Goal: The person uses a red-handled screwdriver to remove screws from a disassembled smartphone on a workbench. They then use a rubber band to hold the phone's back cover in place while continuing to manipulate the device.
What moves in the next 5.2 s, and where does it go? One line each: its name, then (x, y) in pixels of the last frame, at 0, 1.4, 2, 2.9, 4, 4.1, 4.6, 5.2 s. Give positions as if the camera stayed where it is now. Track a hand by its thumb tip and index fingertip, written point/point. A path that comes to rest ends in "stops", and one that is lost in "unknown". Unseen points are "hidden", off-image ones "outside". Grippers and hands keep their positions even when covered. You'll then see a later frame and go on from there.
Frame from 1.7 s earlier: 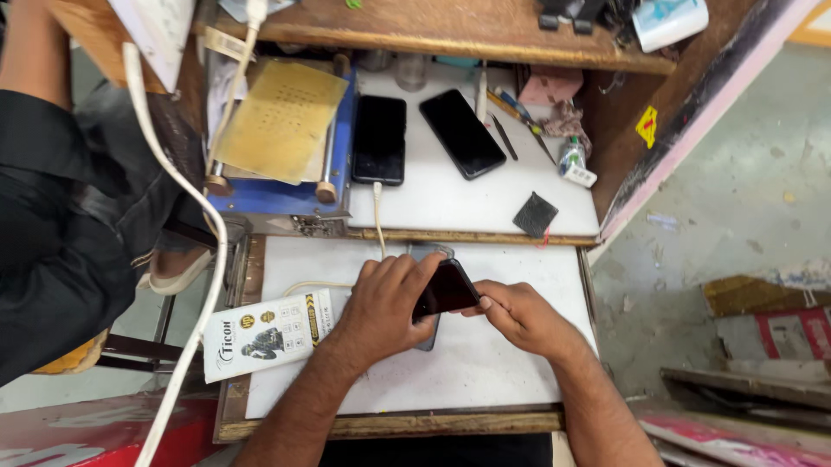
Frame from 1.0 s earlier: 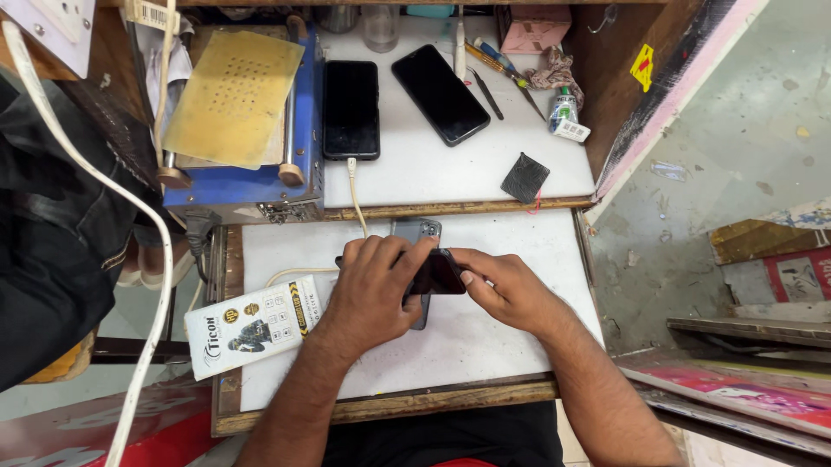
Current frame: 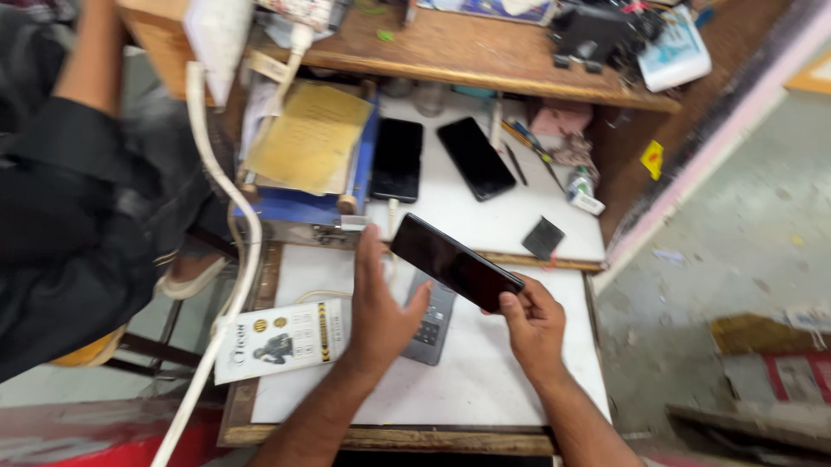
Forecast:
smartphone body with screen and exposed battery: (456, 265) (421, 279) (423, 276) (434, 281) (455, 291) (458, 292) (465, 297) (464, 301)
left hand: (428, 283)/(373, 225) (431, 289)/(369, 231) (448, 299)/(384, 233) (454, 307)/(406, 239) (466, 332)/(431, 248) (469, 332)/(434, 248) (462, 335)/(445, 253) (443, 337)/(456, 260)
right hand: (504, 297)/(502, 277) (471, 328)/(456, 300) (462, 321)/(460, 296) (464, 312)/(459, 294) (483, 300)/(478, 277) (488, 298)/(480, 282) (505, 299)/(487, 291) (509, 310)/(491, 298)

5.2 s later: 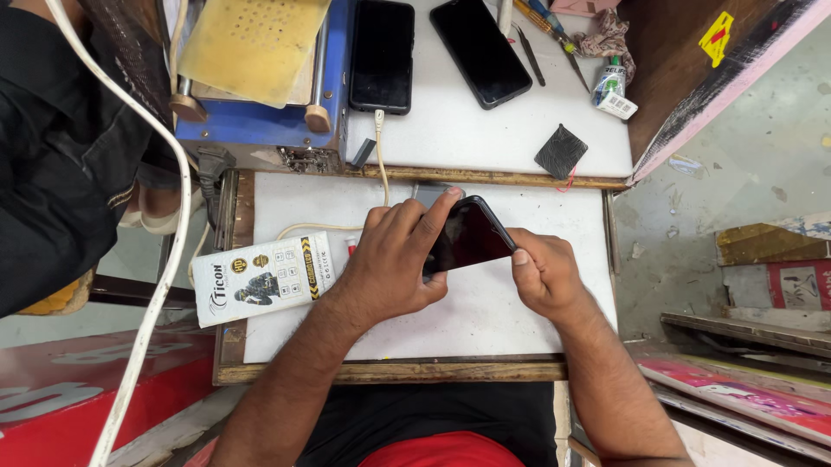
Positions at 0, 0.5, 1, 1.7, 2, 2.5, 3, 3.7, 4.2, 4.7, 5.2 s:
smartphone body with screen and exposed battery: (462, 239) (458, 236) (501, 228) (524, 248) (529, 262) (504, 288) (507, 293) (499, 293) stops
black phone midframe: hidden hidden (491, 225) (514, 246) (507, 256) (481, 272) (474, 285) (475, 285) (474, 283) (467, 276) (437, 264)
left hand: (439, 278)/(452, 193) (427, 255)/(449, 196) (453, 257)/(452, 233) (517, 318)/(509, 268) (508, 318)/(487, 264) (480, 329)/(474, 286) (476, 343)/(459, 294) (473, 348)/(459, 300) (473, 347)/(460, 299) (455, 329)/(449, 290) (401, 306)/(400, 271)
right hand: (514, 247)/(494, 233) (496, 250)/(481, 223) (542, 231)/(526, 176) (583, 200)/(525, 171) (579, 194)/(519, 171) (515, 229)/(495, 229) (523, 248)/(520, 236) (502, 273)/(495, 263) (495, 268)/(499, 258) (503, 293)/(487, 272) (468, 274)/(453, 264)

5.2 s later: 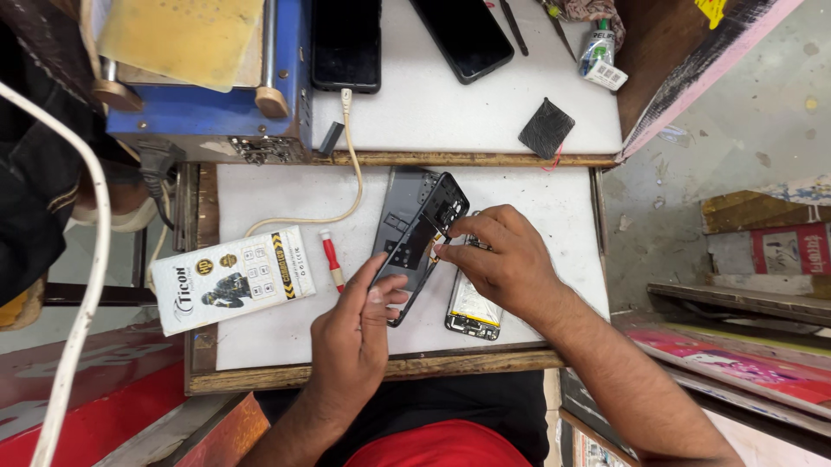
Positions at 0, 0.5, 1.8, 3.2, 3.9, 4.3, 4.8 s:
smartphone body with screen and exposed battery: (478, 285) (478, 285) (478, 285) (528, 271) stops
black phone midframe: (419, 248) (404, 232) (399, 240) (368, 249) stops
red-handled screwdriver: (334, 263) (334, 263) (547, 160) (592, 112) stops
left hand: (382, 293)/(381, 256) (362, 255)/(370, 228) (370, 280)/(354, 241) (437, 296)/(434, 253) (494, 275)/(509, 252) (493, 263)/(504, 254) (496, 266)/(509, 247)
right hand: (453, 257)/(436, 247) (544, 207)/(535, 196) (569, 182)/(571, 171) (550, 260)/(531, 231) (550, 256)/(529, 224) (550, 256)/(529, 223) (553, 256)/(533, 218)

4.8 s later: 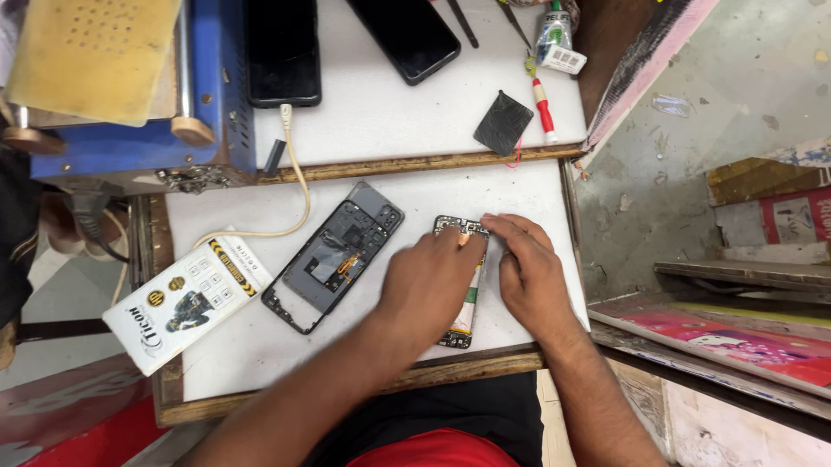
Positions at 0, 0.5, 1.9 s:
smartphone body with screen and exposed battery: (464, 285) (460, 274) (426, 254)
left hand: (457, 272)/(467, 251) (472, 343)/(465, 309) (425, 300)/(423, 279)
right hand: (514, 256)/(487, 220) (514, 250)/(508, 232) (521, 226)/(464, 184)

